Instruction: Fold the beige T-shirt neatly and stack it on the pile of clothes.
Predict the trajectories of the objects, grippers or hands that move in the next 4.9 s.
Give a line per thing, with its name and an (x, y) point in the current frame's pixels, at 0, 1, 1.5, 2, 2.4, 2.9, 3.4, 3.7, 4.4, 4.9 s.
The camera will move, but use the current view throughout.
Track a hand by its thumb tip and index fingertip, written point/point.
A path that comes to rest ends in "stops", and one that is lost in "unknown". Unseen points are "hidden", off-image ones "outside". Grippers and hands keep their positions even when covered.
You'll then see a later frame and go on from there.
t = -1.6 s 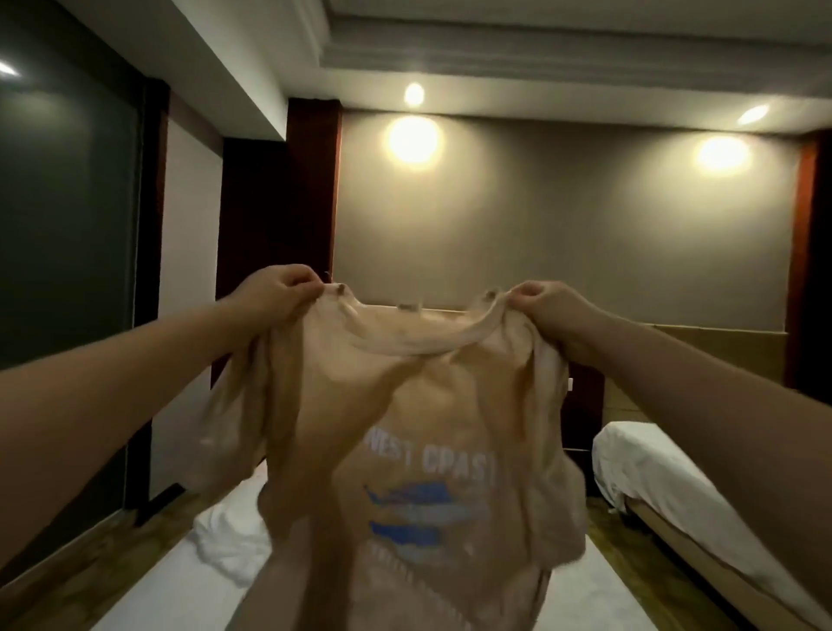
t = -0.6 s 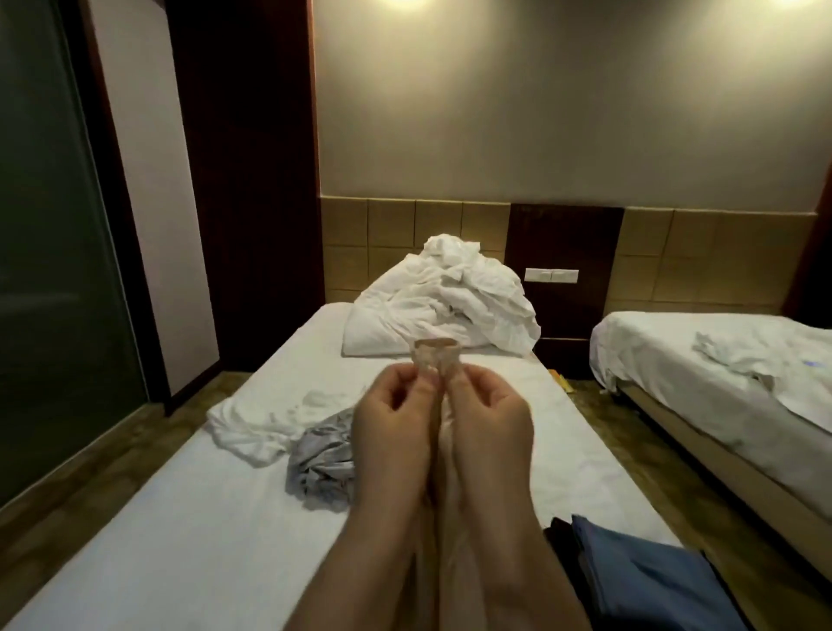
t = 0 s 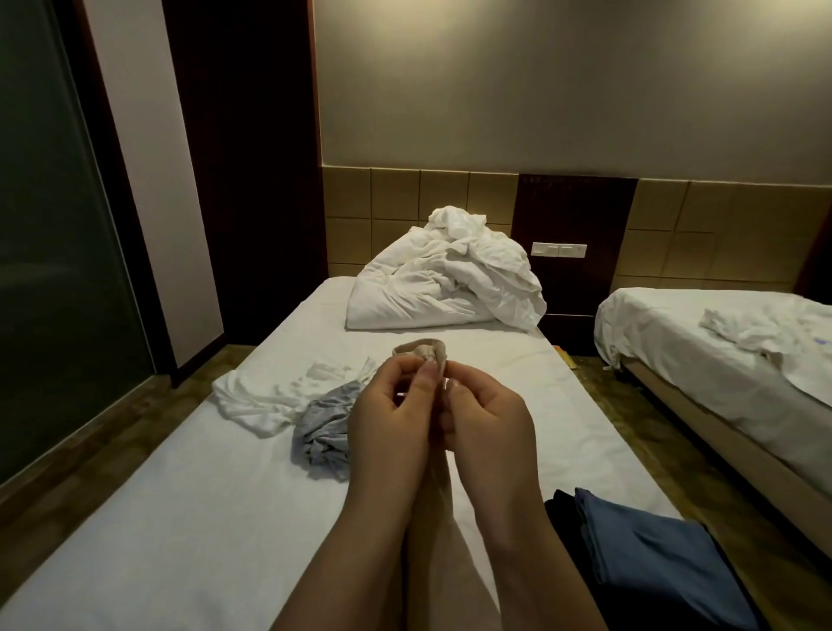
beige T-shirt: (439, 546) (466, 388) (507, 418) (510, 405) (506, 442) (459, 353) (451, 354) (442, 365) (437, 397) (440, 400)
left hand: (439, 356)/(445, 364) (457, 227)/(457, 197) (464, 326)/(451, 349) (391, 317)/(392, 322) (374, 318)/(379, 302) (338, 173)/(346, 192) (346, 164)/(341, 180) (342, 192)/(335, 186) (321, 235)/(312, 224) (315, 214)/(307, 222)
right hand: (443, 378)/(416, 360) (457, 176)/(464, 204) (485, 168)/(489, 187) (511, 223)/(518, 230) (534, 337)/(560, 313) (566, 143)/(551, 128) (519, 198)/(546, 196) (521, 167)/(526, 181) (488, 210)/(487, 206) (521, 236)/(533, 225)

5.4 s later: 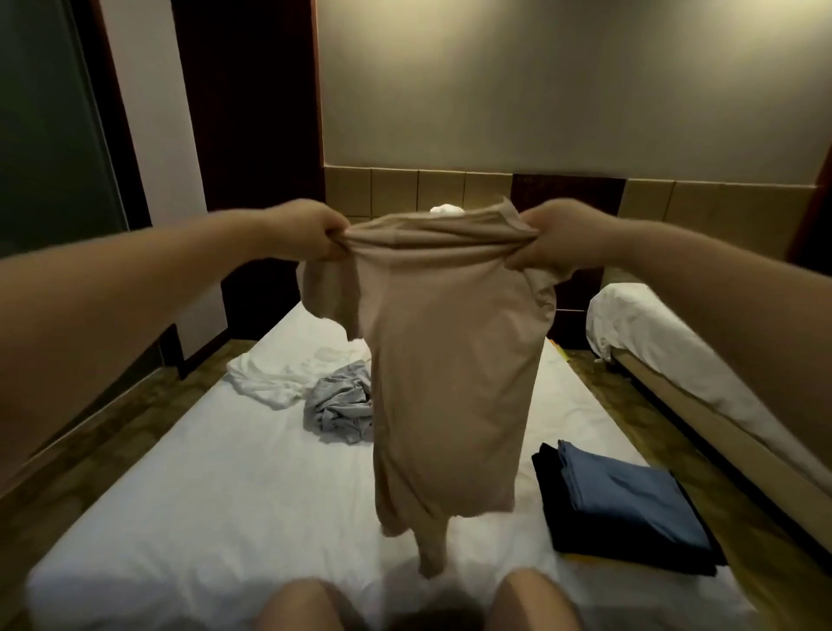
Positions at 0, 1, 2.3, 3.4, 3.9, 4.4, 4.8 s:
beige T-shirt: (449, 358) (434, 311) outside outside outside outside outside
left hand: (346, 253)/(351, 252) (364, 214)/(361, 219) outside outside outside outside outside
right hand: (503, 262)/(508, 252) (471, 223)/(482, 216) outside outside outside outside outside/(391, 609)

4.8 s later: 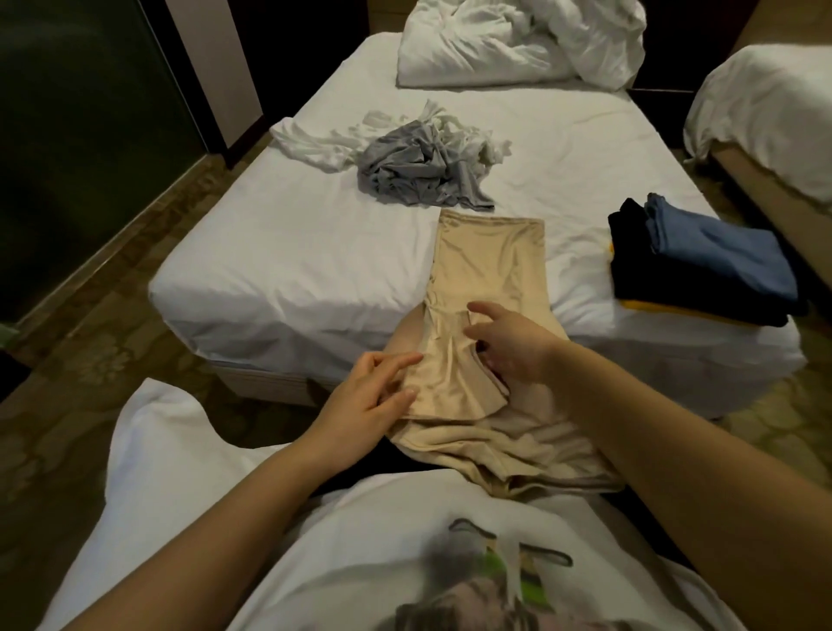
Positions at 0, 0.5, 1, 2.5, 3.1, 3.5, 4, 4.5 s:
beige T-shirt: (484, 341) (485, 321) (488, 333) (490, 257) (485, 273) stops
left hand: (421, 387)/(429, 352) (419, 397)/(426, 368) (430, 460)/(437, 407) (450, 191)/(466, 204) (468, 244)/(454, 243) (460, 244)/(443, 238) (444, 303)/(430, 292) (432, 316)/(433, 317)
right hand: (461, 331)/(460, 309) (437, 364)/(444, 332) (429, 406)/(435, 409) (545, 199)/(550, 201) (525, 252)/(543, 236) (525, 264)/(539, 253) (517, 309)/(530, 314) (534, 323)/(532, 332)

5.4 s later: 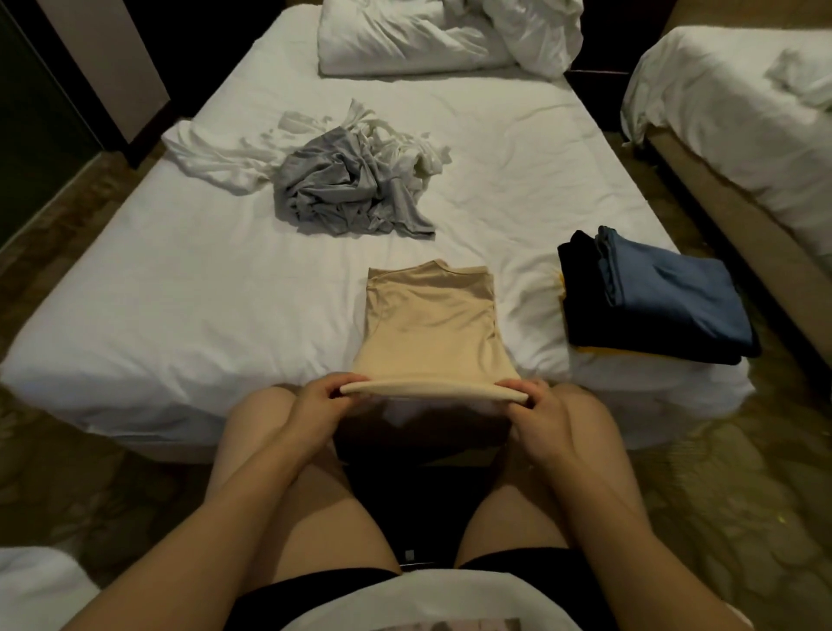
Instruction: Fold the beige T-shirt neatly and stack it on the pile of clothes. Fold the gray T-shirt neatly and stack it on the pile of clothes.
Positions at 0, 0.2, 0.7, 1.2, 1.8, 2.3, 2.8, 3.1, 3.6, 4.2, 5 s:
beige T-shirt: (432, 336) (433, 319) (437, 303) (430, 303) (427, 309) (451, 280) (706, 227) (685, 267) (659, 274) (652, 266) (652, 266)
left hand: (364, 396)/(372, 380) (367, 348)/(370, 342) (387, 268)/(373, 288) (385, 260)/(375, 285) (407, 290)/(394, 275) (426, 278)/(404, 237) (673, 245)/(641, 175) (669, 272)/(633, 223) (662, 264)/(643, 239) (632, 232)/(625, 191) (357, 203)/(340, 171)
right hand: (496, 401)/(495, 384) (498, 365)/(497, 355) (490, 279)/(499, 297) (480, 268)/(487, 292) (445, 301)/(464, 276) (483, 284)/(499, 243) (758, 239)/(783, 180) (725, 270)/(737, 235) (663, 261)/(669, 241) (652, 232)/(666, 219) (396, 215)/(398, 194)

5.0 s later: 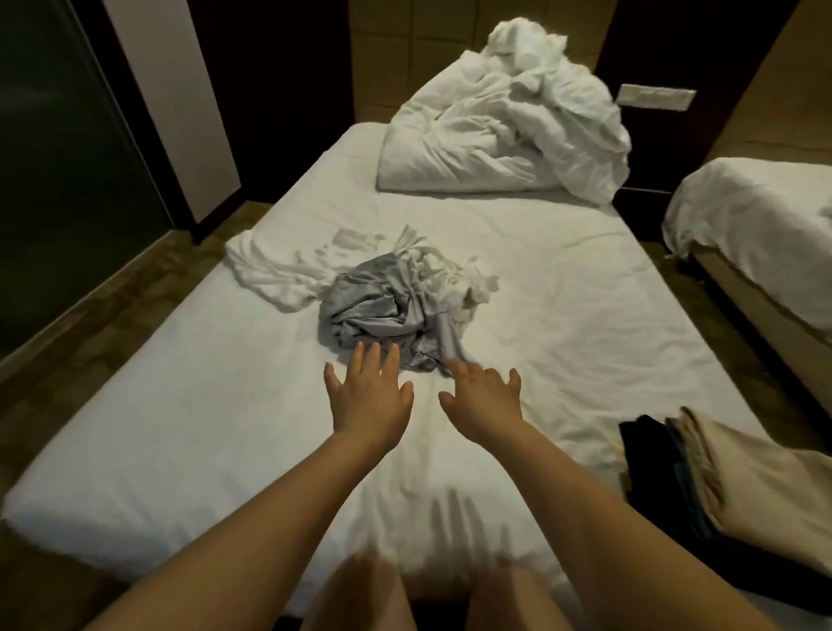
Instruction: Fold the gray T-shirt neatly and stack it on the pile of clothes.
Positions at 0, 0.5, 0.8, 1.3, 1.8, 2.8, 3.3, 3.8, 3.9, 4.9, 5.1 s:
gray T-shirt: (387, 312) (382, 310) (390, 332) (417, 357) (507, 303) (479, 399) (526, 421) (488, 429) (483, 417) (475, 397) (462, 399)
left hand: (407, 373)/(392, 334) (384, 324)/(385, 316) (396, 338)/(390, 344) (437, 151)/(442, 178) (361, 41)/(369, 39) (468, 333)/(494, 267) (432, 386)/(436, 391) (475, 274)/(492, 281) (492, 244)/(506, 252) (495, 234)/(507, 239) (516, 133)/(528, 133)
right hand: (445, 385)/(449, 356) (411, 327)/(404, 310) (405, 351)/(413, 365) (434, 317)/(435, 252) (616, 83)/(587, 124) (533, 310)/(525, 299) (634, 304)/(640, 307) (455, 362)/(466, 368) (478, 321)/(477, 324) (471, 272)/(487, 187) (515, 104)/(544, 114)

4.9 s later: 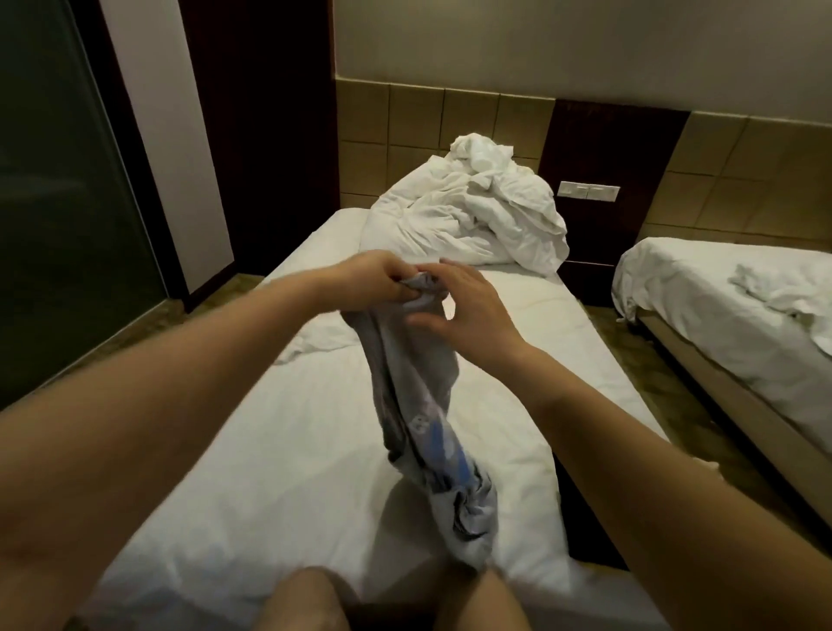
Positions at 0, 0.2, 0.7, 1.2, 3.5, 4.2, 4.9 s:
gray T-shirt: (422, 410) (410, 406) (375, 361) (440, 315) (449, 368) (480, 351) (444, 316)
left hand: (420, 290)/(430, 294) (424, 236)/(432, 236) (404, 186)/(414, 194) (326, 216)/(330, 227) (347, 194)/(334, 219) (469, 122)/(461, 145) (394, 70)/(395, 92)
right hand: (406, 313)/(415, 263) (421, 223)/(437, 228) (477, 172)/(476, 184) (485, 69)/(504, 77) (555, 193)/(547, 202) (512, 109)/(527, 142) (577, 88)/(574, 111)

